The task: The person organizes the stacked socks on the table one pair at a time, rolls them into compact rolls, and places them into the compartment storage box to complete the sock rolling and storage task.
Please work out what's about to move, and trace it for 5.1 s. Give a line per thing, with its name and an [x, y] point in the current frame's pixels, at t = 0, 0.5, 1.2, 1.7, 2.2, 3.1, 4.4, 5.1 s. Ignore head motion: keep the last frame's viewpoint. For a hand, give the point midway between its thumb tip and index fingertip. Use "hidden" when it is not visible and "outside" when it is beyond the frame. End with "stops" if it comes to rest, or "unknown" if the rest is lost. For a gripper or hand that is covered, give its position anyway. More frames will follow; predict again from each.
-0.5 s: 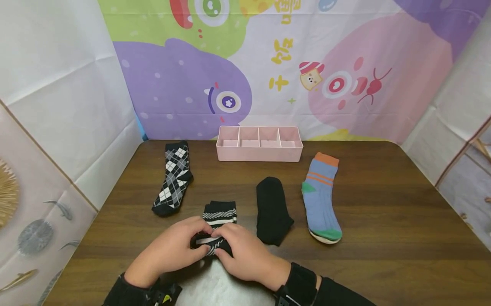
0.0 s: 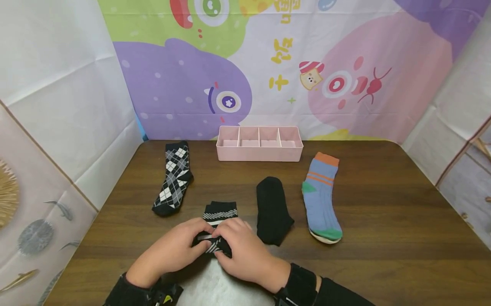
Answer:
right hand: [213, 240] [214, 240] [215, 235] [216, 236] [216, 233] stops

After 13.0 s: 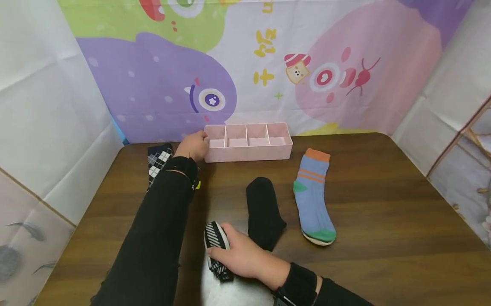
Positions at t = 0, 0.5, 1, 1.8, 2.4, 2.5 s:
black and white striped socks: [218, 249] [218, 249] [218, 250] [210, 254] [224, 146] [225, 141]
right hand: [210, 234] [210, 235] [210, 235] [205, 241] [223, 142] [224, 136]

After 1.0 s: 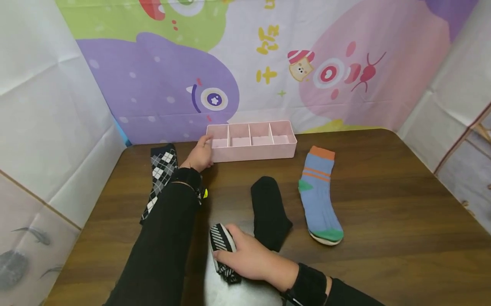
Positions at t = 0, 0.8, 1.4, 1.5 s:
black and white striped socks: [224, 251] [216, 255] [228, 146] [228, 141]
right hand: [216, 236] [211, 242] [226, 142] [227, 136]

